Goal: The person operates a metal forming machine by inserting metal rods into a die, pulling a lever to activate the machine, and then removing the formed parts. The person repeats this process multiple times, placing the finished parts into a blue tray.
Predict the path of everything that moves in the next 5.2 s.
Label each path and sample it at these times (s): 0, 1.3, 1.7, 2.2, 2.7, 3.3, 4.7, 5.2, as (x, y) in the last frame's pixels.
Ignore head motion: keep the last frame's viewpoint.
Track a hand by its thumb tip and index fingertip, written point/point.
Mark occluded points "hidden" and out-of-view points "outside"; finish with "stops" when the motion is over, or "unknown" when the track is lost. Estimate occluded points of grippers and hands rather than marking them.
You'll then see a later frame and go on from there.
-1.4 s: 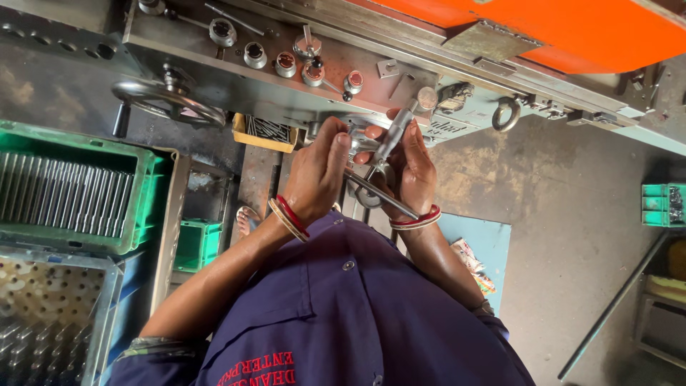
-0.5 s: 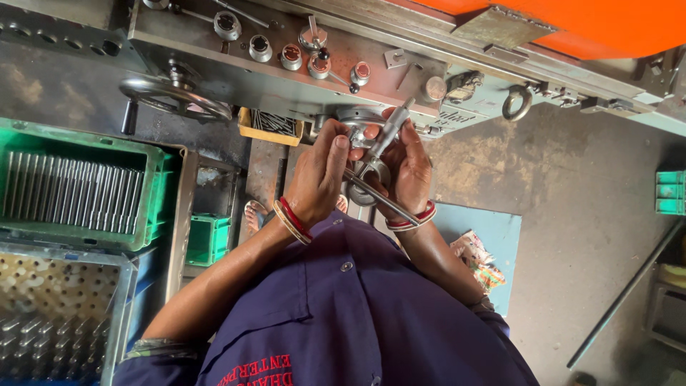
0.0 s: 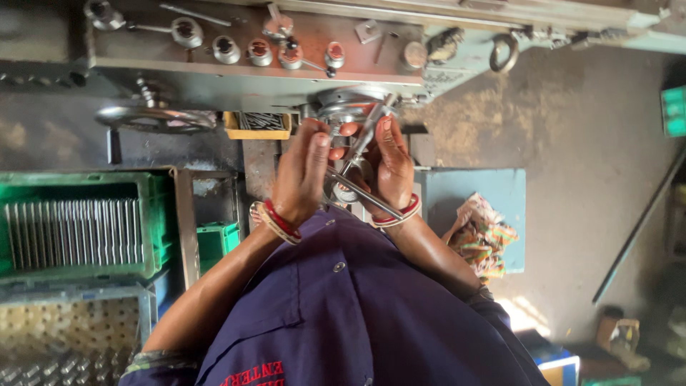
silver micrometer: (361, 144) (437, 211) stops
steel rod with clamp: (362, 193) hidden outside outside outside outside outside outside
left hand: (325, 132)/(332, 127) outside outside outside outside outside outside outside
right hand: (403, 111)/(375, 100) outside outside outside outside outside outside outside

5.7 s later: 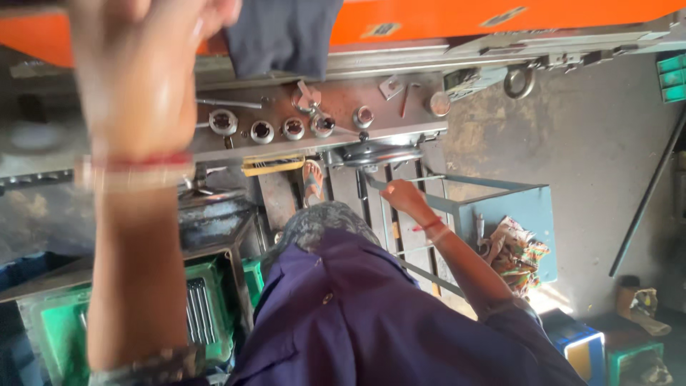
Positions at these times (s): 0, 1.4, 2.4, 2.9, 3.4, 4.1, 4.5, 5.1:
steel rod with clamp: hidden hidden hidden hidden hidden hidden (206, 380) outside
control lever with black ball tip: (200, 125) (200, 125) (200, 125) (166, 139) (185, 140) stops
left hand: outside (99, 284)/(96, 272) (124, 303)/(118, 288) (125, 351)/(118, 337) (132, 306)/(126, 294) (107, 313)/(103, 297) outside outside/(161, 385)
right hand: (374, 190)/(385, 191) (364, 197)/(359, 208) (369, 203)/(375, 191) (157, 143)/(147, 97) (280, 193)/(271, 185) (376, 68)/(387, 70) (363, 46)/(367, 54) (393, 75)/(397, 84)

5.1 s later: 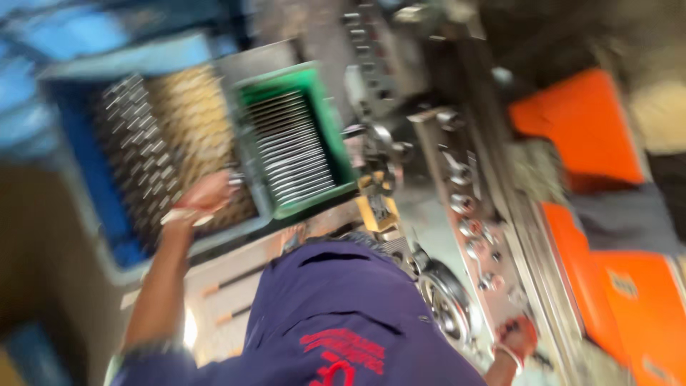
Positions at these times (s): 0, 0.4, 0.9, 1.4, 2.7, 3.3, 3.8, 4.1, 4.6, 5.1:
steel rod with clamp: (232, 179) (313, 142) (381, 188) (366, 194) (347, 202) (387, 175) (508, 203) (564, 216) (682, 243) (668, 239)
control lever with black ball tip: (450, 161) (450, 161) (450, 161) (450, 161) (450, 161) (455, 153) (459, 156) (461, 157) stops
chrome feed handwheel: (446, 302) (446, 302) (453, 313) (455, 313) (461, 314) (478, 315) (492, 315) stops
left hand: (236, 194)/(242, 172) (330, 151)/(308, 141) (395, 200)/(397, 193) (382, 206)/(380, 199) (362, 211)/(361, 204) (408, 187)/(410, 180) outside outside outside outside
right hand: (526, 307)/(521, 312) (488, 307)/(480, 303) (442, 328)/(438, 324) (438, 318)/(435, 315) (433, 288)/(439, 286) (449, 141)/(440, 138) outside outside outside outside

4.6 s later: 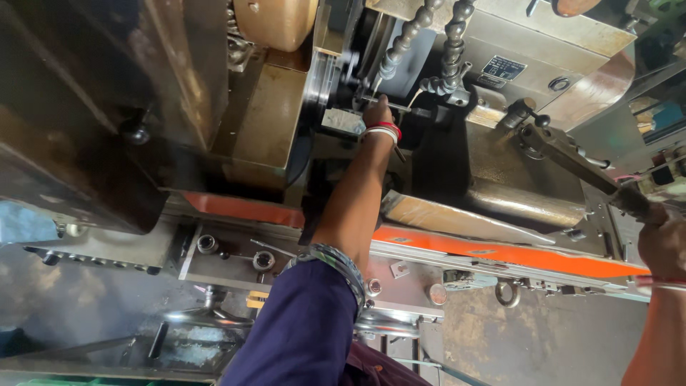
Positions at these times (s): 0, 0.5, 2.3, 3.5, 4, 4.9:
steel rod with clamp: (388, 104) (388, 105) (376, 119) hidden hidden (125, 322)
steel rod with clamp: (398, 151) (393, 151) (349, 119) hidden hidden hidden
left hand: (384, 71)/(390, 88) (380, 76)/(386, 81) (361, 92)/(363, 95) unknown
right hand: (655, 202)/(653, 224) (657, 212)/(650, 218) (647, 202)/(663, 198) (600, 300)/(600, 278) (390, 305)/(389, 285) outside

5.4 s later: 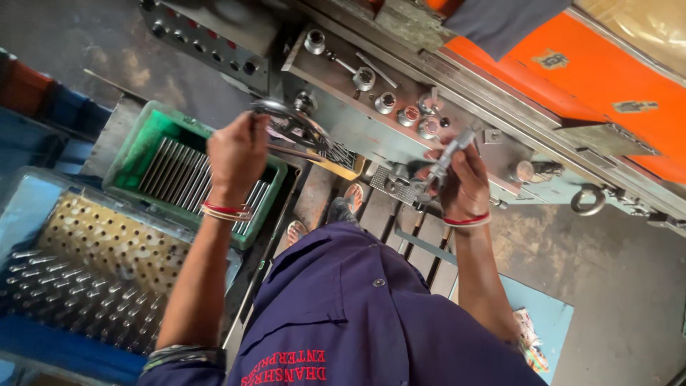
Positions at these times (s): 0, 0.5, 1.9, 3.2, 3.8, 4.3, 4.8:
silver micrometer: (443, 166) (404, 163) (402, 171) (409, 177) (405, 176) (413, 182) (419, 182)
steel rod with clamp: (284, 150) (340, 177) (350, 193) (355, 203) (382, 211) (391, 217) (399, 219)
left hand: (263, 117)/(257, 126) (317, 131)/(316, 138) (333, 151)/(327, 158) (336, 159)/(334, 165) (361, 166)/(357, 167) (372, 172)/(365, 178) (381, 175)/(377, 177)
right hand: (463, 156)/(450, 140) (434, 135)/(410, 119) (429, 147)/(407, 137) (436, 155)/(408, 152) (436, 151)/(411, 139) (446, 156)/(419, 145) (455, 161)/(425, 151)

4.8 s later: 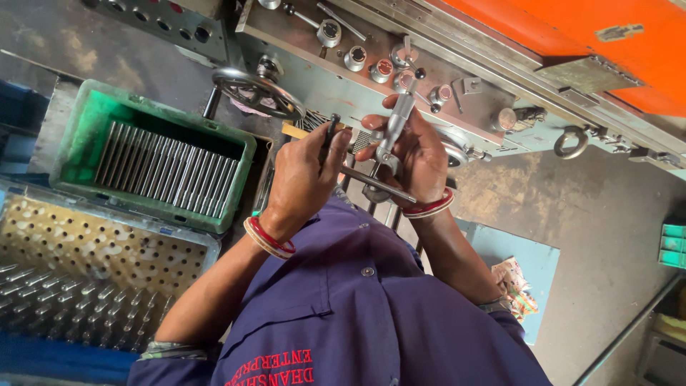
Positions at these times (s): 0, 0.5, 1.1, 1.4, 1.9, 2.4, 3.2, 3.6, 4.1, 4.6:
silver micrometer: (389, 139) (388, 149) (387, 144) (386, 144) (388, 143) (388, 143) (383, 140) (398, 149) (480, 243) (490, 252)
steel rod with clamp: (370, 181) (369, 182) (378, 184) (380, 185) (379, 184) (383, 189) (382, 190) (362, 181) (225, 116) (191, 118)
left hand: (346, 135)/(343, 138) (344, 132)/(343, 137) (352, 134)/(345, 144) (355, 136)/(349, 142) (341, 127)/(343, 139) (343, 132)/(345, 133) (343, 132)/(347, 134) (306, 118)/(321, 127) (204, 109)/(187, 115) (166, 116)/(150, 122)
right hand: (425, 113)/(393, 105) (425, 115)/(393, 108) (423, 112)/(396, 99) (423, 113)/(392, 98) (424, 111)/(394, 102) (422, 116)/(393, 98) (417, 111)/(390, 101) (429, 134)/(400, 122) (476, 227)/(492, 223) (441, 172)/(439, 173)

